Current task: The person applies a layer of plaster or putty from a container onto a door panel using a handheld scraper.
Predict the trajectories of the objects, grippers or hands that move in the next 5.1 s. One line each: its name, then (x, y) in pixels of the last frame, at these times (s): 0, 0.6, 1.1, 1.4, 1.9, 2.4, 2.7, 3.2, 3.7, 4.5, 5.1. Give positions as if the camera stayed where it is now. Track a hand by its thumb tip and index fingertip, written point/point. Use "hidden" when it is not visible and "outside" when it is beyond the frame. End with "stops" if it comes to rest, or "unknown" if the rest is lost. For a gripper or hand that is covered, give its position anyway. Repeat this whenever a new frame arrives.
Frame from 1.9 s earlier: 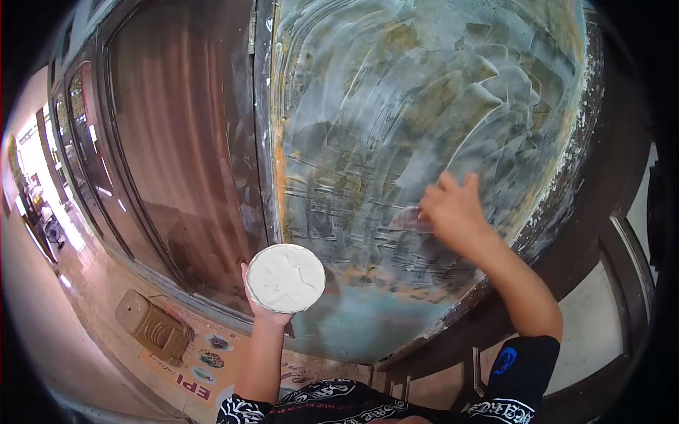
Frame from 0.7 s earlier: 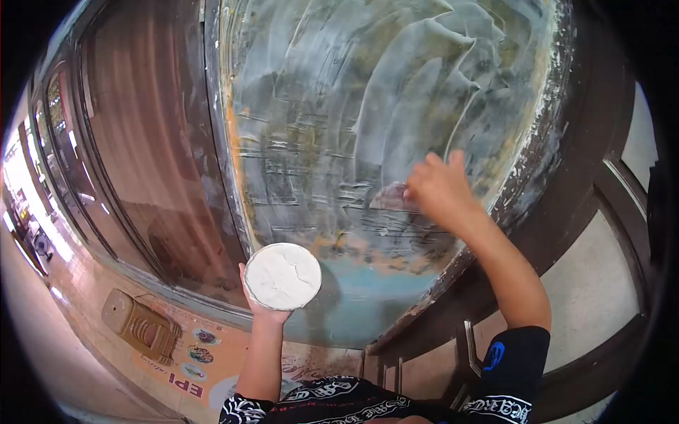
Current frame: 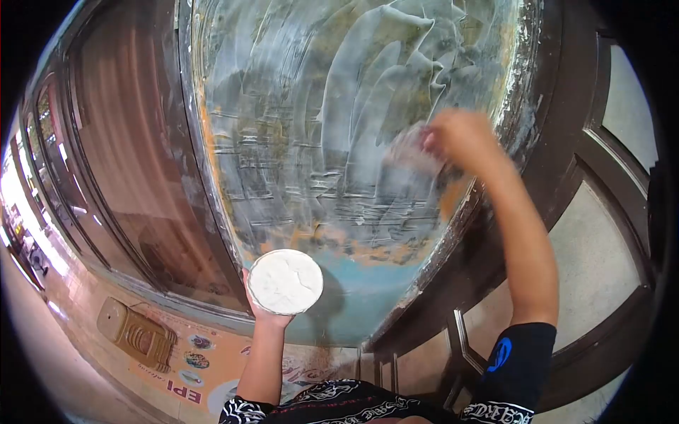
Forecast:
round tub of white putty: (285, 282) (291, 284) (273, 288) (265, 284) (233, 280) (221, 280) (227, 281) (236, 281) (236, 283) stops
flat red putty scraper: (415, 148) (377, 192) (439, 76) (347, 182) (326, 206) (330, 87) (327, 237) (419, 183) (452, 142) (444, 103) (387, 186)
left hand: (243, 270)/(277, 253) (250, 273)/(283, 256) (231, 280)/(262, 261) (221, 276)/(251, 257) (193, 273)/(222, 253) (181, 274)/(209, 255) (189, 271)/(218, 254) (198, 270)/(227, 254) (197, 272)/(228, 256) (203, 273)/(235, 257) (201, 277)/(229, 261)
right hand: (432, 138)/(439, 134) (400, 187)/(401, 186) (464, 65)/(467, 62) (368, 176)/(371, 174) (347, 195)/(348, 195) (359, 76)/(368, 73) (348, 242)/(352, 241) (445, 183)/(452, 182) (474, 134)/(483, 134) (473, 93)/(473, 87) (411, 179)/(414, 178)

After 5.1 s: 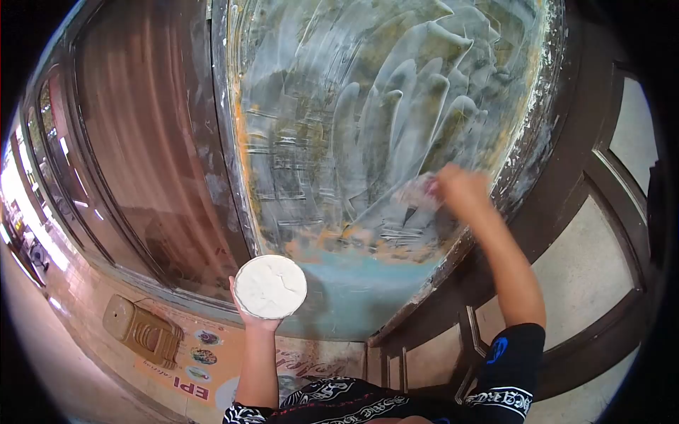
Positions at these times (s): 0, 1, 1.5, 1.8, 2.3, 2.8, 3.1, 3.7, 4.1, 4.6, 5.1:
round tub of white putty: (271, 287) (270, 285) (273, 283) (278, 282) (275, 285) (277, 280) (275, 280) (274, 279) (265, 283) (239, 281) (227, 282)
flat red putty scraper: (418, 192) (432, 215) (505, 124) (397, 253) (447, 181) (502, 119) (418, 214) (442, 147) (515, 41) (385, 21) (337, 82)
left hand: (230, 279)/(260, 261) (230, 277)/(259, 260) (232, 274)/(263, 258) (237, 273)/(266, 257) (233, 276)/(263, 259) (234, 272)/(266, 255) (234, 271)/(266, 253) (232, 271)/(263, 251) (223, 275)/(253, 256) (195, 275)/(226, 252) (185, 279)/(213, 255)
right hand: (441, 187)/(443, 186) (454, 212)/(460, 208) (527, 133)/(530, 134) (411, 248)/(417, 243) (485, 180)/(487, 182) (521, 109)/(523, 109) (436, 208)/(441, 203) (476, 134)/(479, 127) (536, 46)/(534, 52) (409, 7)/(416, 2) (353, 52)/(357, 46)

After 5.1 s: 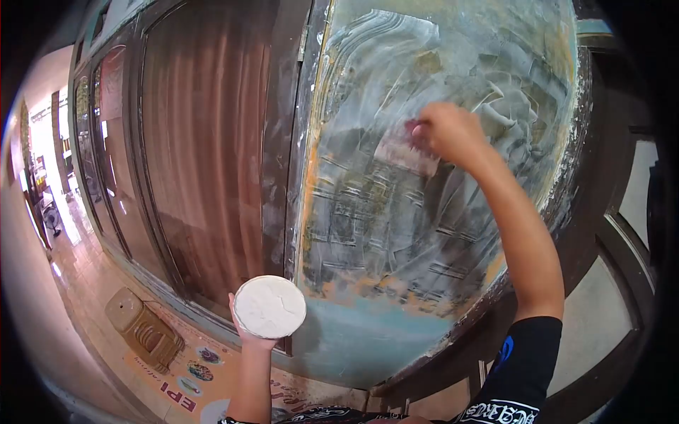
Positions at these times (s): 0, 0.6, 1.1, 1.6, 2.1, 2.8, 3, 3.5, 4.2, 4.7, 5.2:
round tub of white putty: (269, 306) (273, 304) (277, 306) (293, 309) (299, 314) (321, 337) (308, 347) (308, 361) (288, 347) stops
flat red putty scraper: (408, 149) (385, 152) (430, 150) (545, 106) (545, 122) (353, 317) (334, 323) (326, 312) (340, 318) (314, 335) (310, 334)
left hand: (228, 295)/(260, 279) (231, 295)/(262, 279) (236, 297)/(266, 281) (252, 297)/(284, 283) (259, 302)/(292, 287) (283, 314)/(321, 306) (273, 324)/(311, 316) (274, 334)/(308, 332) (253, 326)/(289, 321) (258, 322)/(295, 318) (254, 319)/(292, 315)
right hand: (425, 126)/(428, 120) (401, 138)/(406, 132) (457, 138)/(458, 134) (561, 118)/(561, 125) (563, 120)/(565, 122) (370, 302)/(362, 303) (347, 307)/(341, 309) (340, 305)/(335, 308) (358, 314)/(351, 315) (328, 321)/(324, 309) (326, 322)/(322, 311)

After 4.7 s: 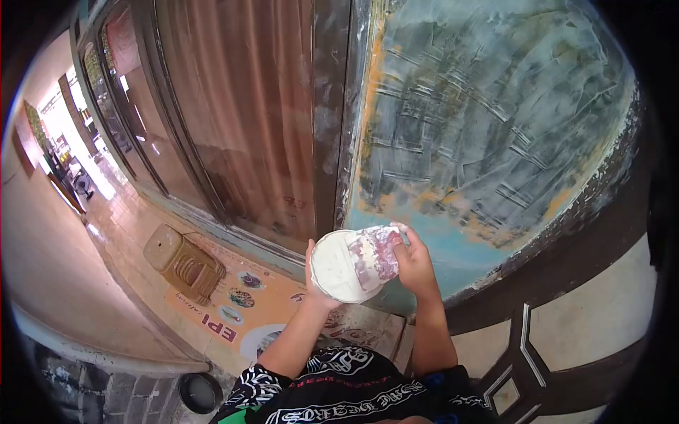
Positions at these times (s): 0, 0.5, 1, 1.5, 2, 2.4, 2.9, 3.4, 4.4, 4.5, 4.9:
round tub of white putty: (346, 266) (344, 264) (344, 261) (345, 263) (346, 264) (346, 266) (343, 264) (347, 265) (357, 277) (356, 276) (364, 247)
flat red putty scraper: (375, 255) (369, 254) (370, 253) (366, 253) (370, 249) (362, 256) (367, 246) (360, 255) (363, 255) (365, 245) (394, 201)
left hand: (311, 241)/(354, 235) (307, 238)/(351, 232) (308, 235)/(352, 228) (308, 237)/(351, 230) (309, 237)/(352, 229) (310, 238)/(353, 231) (306, 236)/(351, 227) (309, 235)/(353, 227) (324, 237)/(362, 228) (322, 238)/(361, 230) (325, 210)/(373, 203)
right hand: (392, 239)/(387, 225) (388, 240)/(383, 227) (388, 235)/(384, 224) (384, 233)/(380, 221) (385, 231)/(379, 218) (379, 235)/(372, 223) (379, 227)/(373, 212) (366, 234)/(356, 218) (361, 233)/(358, 228) (362, 229)/(362, 231) (407, 179)/(404, 184)

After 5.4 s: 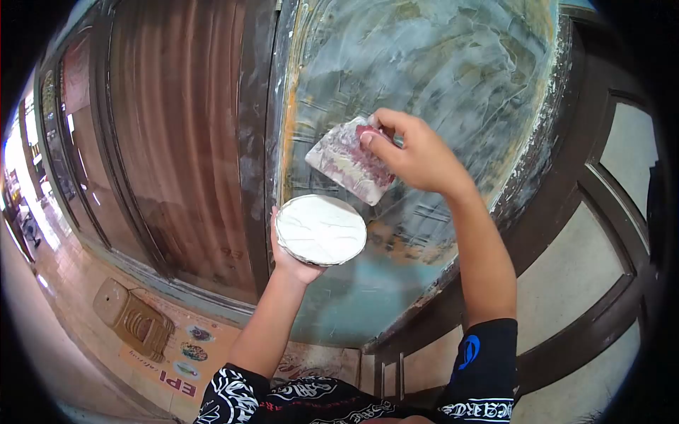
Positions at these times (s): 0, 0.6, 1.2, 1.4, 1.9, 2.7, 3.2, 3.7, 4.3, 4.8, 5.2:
round tub of white putty: (320, 230) (334, 201) (310, 199) (309, 201) (309, 201) (312, 205) (313, 208) (311, 210) (323, 215) (321, 211) (318, 211)
flat red putty scraper: (352, 160) (421, 8) outside outside (450, 1) outside outside (487, 2) (477, 4) (493, 11) (504, 22)
left hand: (273, 207)/(321, 196) (282, 182)/(332, 168) (257, 184)/(305, 166) stops
right hand: (367, 138)/(375, 139) outside/(445, 1) outside outside outside outside outside outside/(511, 4) outside/(498, 2) (513, 9)/(511, 16) (522, 20)/(526, 27)

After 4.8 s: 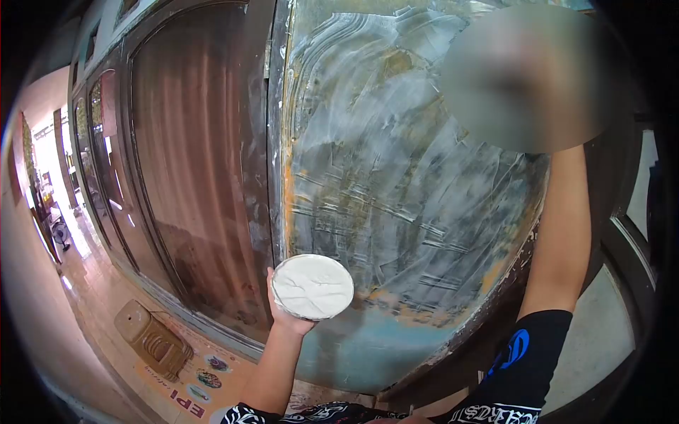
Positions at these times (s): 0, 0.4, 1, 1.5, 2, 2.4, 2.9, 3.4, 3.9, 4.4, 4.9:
round tub of white putty: (312, 286) (310, 286) (304, 285) (305, 286) (304, 289) (312, 293) (302, 291) stops
flat red putty scraper: (499, 42) (513, 53) (512, 59) (525, 76) (534, 87) (480, 79) (437, 76) (406, 99) (389, 115) (383, 126) (390, 170)
left hand: (269, 269)/(310, 256) (265, 269)/(306, 255) (261, 271)/(300, 256) (260, 271)/(300, 256) (258, 274)/(299, 259) (265, 278)/(306, 262) (255, 276)/(295, 260) (251, 279)/(291, 263) (252, 280)/(291, 265) (256, 280)/(296, 265) (257, 281)/(297, 266)
right hand: (520, 35)/(520, 44) (532, 46)/(538, 54) (540, 53)/(543, 60) (548, 69)/(549, 76) (549, 73)/(550, 80) (496, 59)/(504, 62) (452, 54)/(464, 56) (417, 77)/(427, 75) (411, 86)/(422, 85) (404, 95)/(415, 91) (408, 146)/(415, 137)

